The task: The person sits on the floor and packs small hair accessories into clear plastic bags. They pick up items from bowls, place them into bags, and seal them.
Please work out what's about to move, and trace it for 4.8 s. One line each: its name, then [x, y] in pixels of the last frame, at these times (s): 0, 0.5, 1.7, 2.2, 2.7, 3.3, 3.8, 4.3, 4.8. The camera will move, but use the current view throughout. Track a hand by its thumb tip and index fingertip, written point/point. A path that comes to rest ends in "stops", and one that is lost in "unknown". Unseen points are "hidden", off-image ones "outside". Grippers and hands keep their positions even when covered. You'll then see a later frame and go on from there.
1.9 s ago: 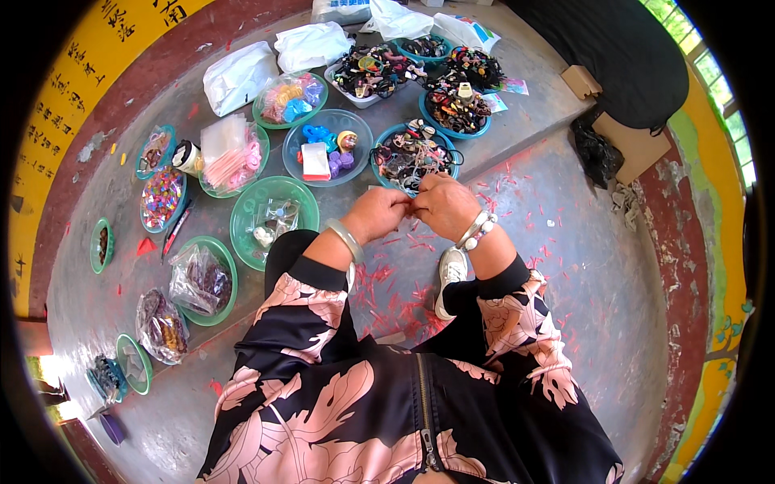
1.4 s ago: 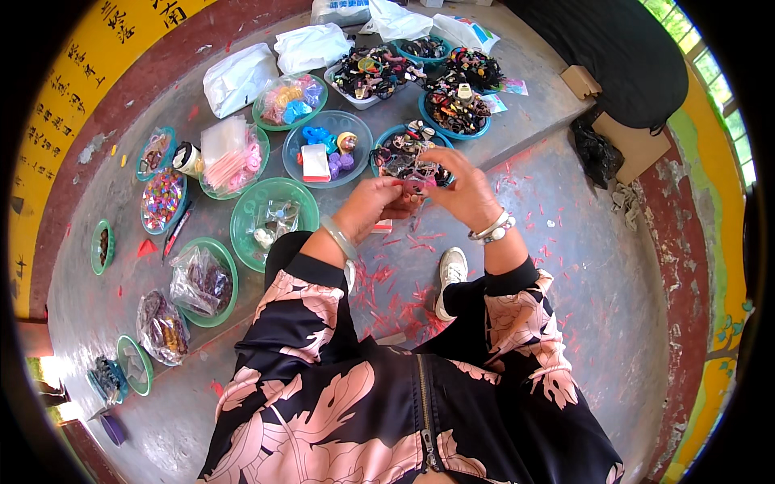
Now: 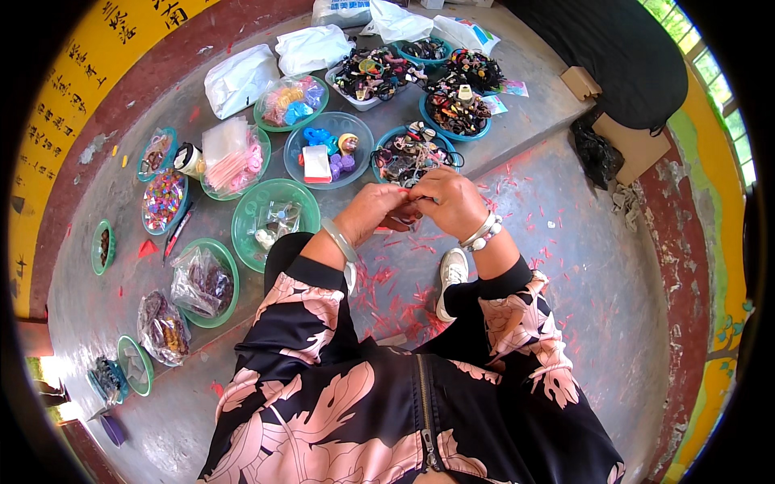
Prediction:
small clear bag with hair tie: [407, 211] [408, 208] [400, 210] [404, 195] stops
left hand: [406, 189]/[416, 200] [405, 188]/[417, 198] [395, 181]/[408, 187] [381, 171]/[397, 171] [395, 181]/[402, 179] [391, 176]/[400, 174] [387, 175]/[397, 174] [390, 178]/[402, 177] [402, 193]/[410, 186]
right hand: [421, 198]/[416, 190] [426, 194]/[419, 190] [414, 203]/[405, 190] [410, 188]/[412, 186] [424, 174]/[423, 177] [422, 174]/[418, 179] [424, 171]/[420, 177] [417, 179]/[415, 172] [414, 191]/[413, 185]

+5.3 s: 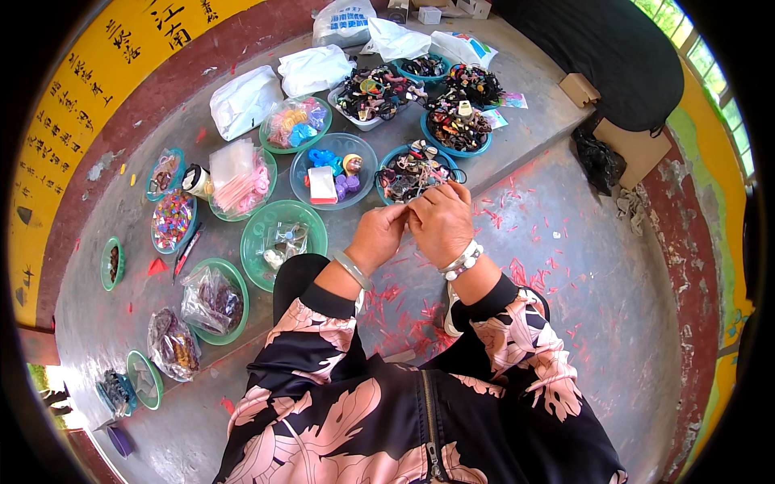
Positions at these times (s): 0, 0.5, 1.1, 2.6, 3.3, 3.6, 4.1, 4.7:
small clear bag with hair tie: [407, 214] [407, 216] [409, 219] [408, 220] [409, 225] [420, 229] stops
right hand: [416, 212]/[417, 210] [417, 212]/[417, 210] [419, 212]/[420, 211] [465, 184]/[461, 183] [554, 179]/[545, 182] [457, 202]/[454, 198] [430, 206]/[428, 203] [429, 211]/[425, 204]

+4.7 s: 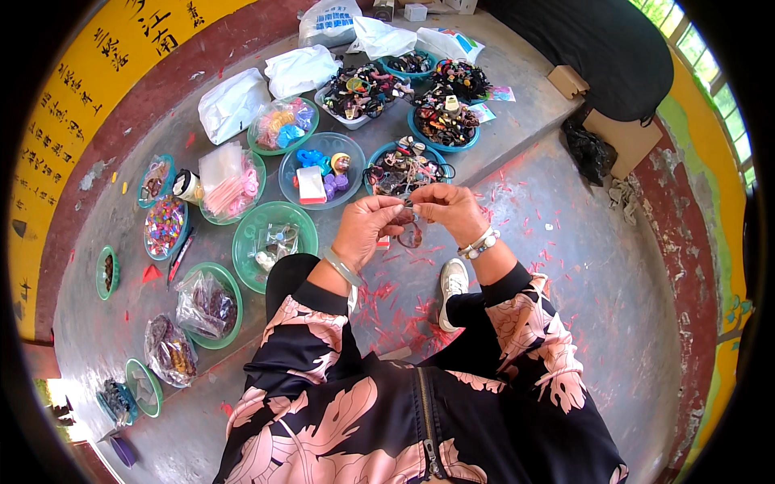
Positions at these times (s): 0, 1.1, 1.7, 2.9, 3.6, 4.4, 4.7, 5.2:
small clear bag with hair tie: [409, 225] [411, 224] [405, 220] [397, 258] [385, 272] [379, 293] [347, 287] [281, 255]
left hand: [396, 207]/[403, 203] [395, 204]/[401, 200] [388, 201]/[395, 200] [387, 265]/[387, 258] [365, 279]/[367, 274] [370, 312]/[368, 294] [329, 288]/[335, 284] [280, 256]/[282, 261]
right hand: [417, 206]/[413, 199] [423, 208]/[412, 203] [423, 194]/[417, 187] [404, 259]/[403, 253] [408, 265]/[404, 250] [398, 287]/[395, 282] [388, 257]/[382, 255] [382, 255]/[377, 257]

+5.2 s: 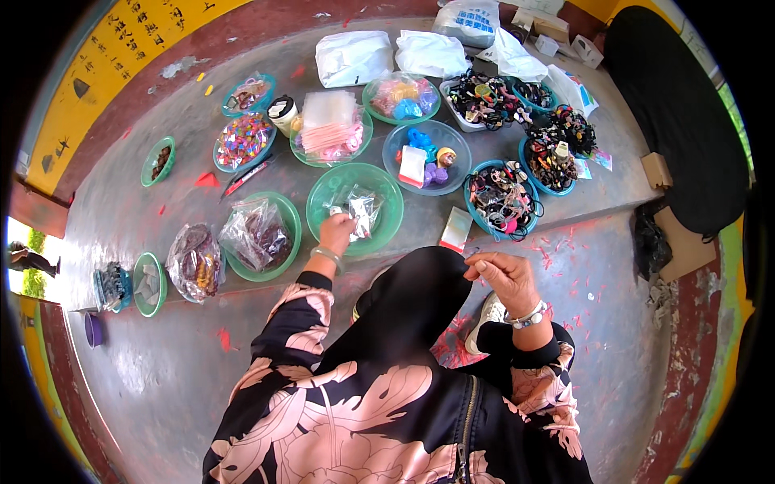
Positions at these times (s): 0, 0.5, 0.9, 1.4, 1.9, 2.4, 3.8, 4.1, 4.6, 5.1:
stack of clear bags with red strips: [412, 167] [412, 167] [412, 167] [403, 170] [462, 175] [518, 254] [505, 253] [505, 254] [506, 254] [505, 261]
left hand: [355, 219]/[354, 224] [357, 214]/[358, 219] [396, 171]/[391, 178] [396, 170]/[386, 172] [447, 180]/[444, 176] [505, 255]/[507, 242] [496, 237]/[506, 239] [497, 238]/[506, 240] [497, 238]/[506, 241] [500, 247]/[509, 249]
right hand: [480, 263]/[471, 262] [462, 284]/[458, 280] [426, 327]/[428, 323] [437, 324]/[439, 320] [500, 252]/[498, 249] [531, 239]/[527, 239] [523, 241]/[533, 244] [519, 241]/[529, 244] [519, 247]/[527, 235] [514, 245]/[523, 242]

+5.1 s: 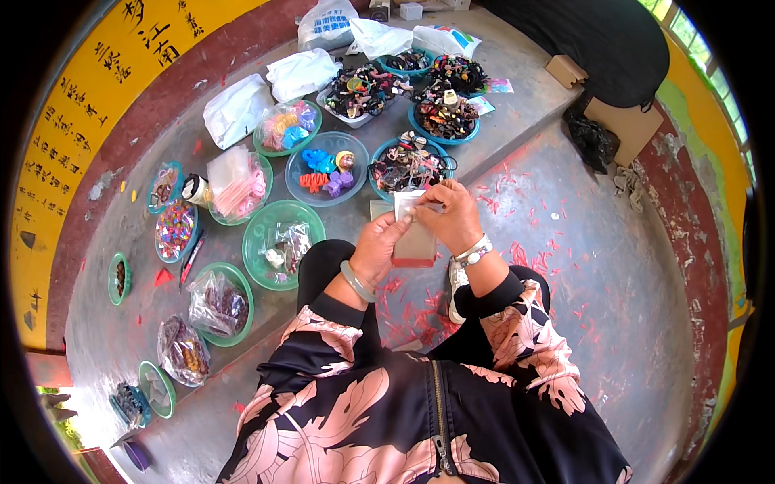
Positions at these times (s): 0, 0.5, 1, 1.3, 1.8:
left hand: [405, 217]/[416, 215] [402, 215]/[414, 213] [391, 207]/[410, 207] [385, 204]/[403, 201] [392, 213]/[404, 211]

